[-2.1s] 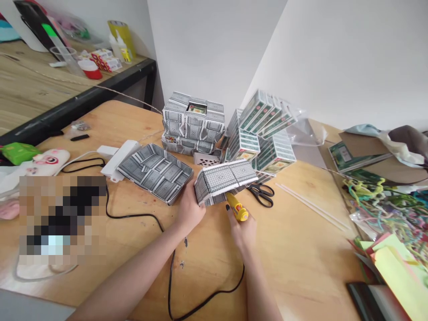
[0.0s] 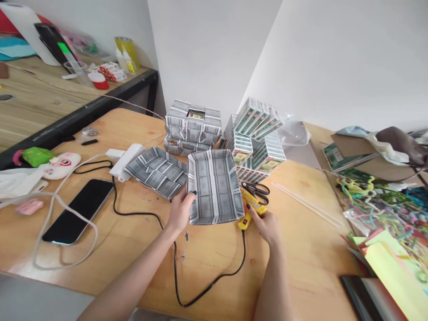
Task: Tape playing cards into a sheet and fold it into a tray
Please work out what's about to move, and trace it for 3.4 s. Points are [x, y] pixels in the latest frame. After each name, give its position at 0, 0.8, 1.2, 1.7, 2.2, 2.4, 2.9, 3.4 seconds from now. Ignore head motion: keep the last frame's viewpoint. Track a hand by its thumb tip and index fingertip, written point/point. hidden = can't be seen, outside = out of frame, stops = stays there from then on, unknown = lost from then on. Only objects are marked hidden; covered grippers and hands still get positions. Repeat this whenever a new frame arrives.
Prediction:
gray patterned playing-card tray: [215, 186] [212, 209] [211, 210] [217, 211] [214, 209] [214, 209] [214, 209] [213, 205]
yellow hot glue gun: [251, 208] [256, 207] [265, 199] stops
left hand: [193, 195]/[200, 193] [185, 200]/[183, 202] [212, 179]/[219, 173] [193, 196]/[196, 184] [192, 189]/[198, 180] [191, 188]/[198, 181] [191, 190]/[198, 183] [183, 187]/[192, 175]
right hand: [249, 208]/[255, 222] [257, 213]/[255, 222] [229, 230]/[228, 222] [249, 206]/[244, 198] [246, 198]/[240, 190] [244, 198]/[238, 190] [241, 194]/[236, 192] [241, 193]/[236, 187]

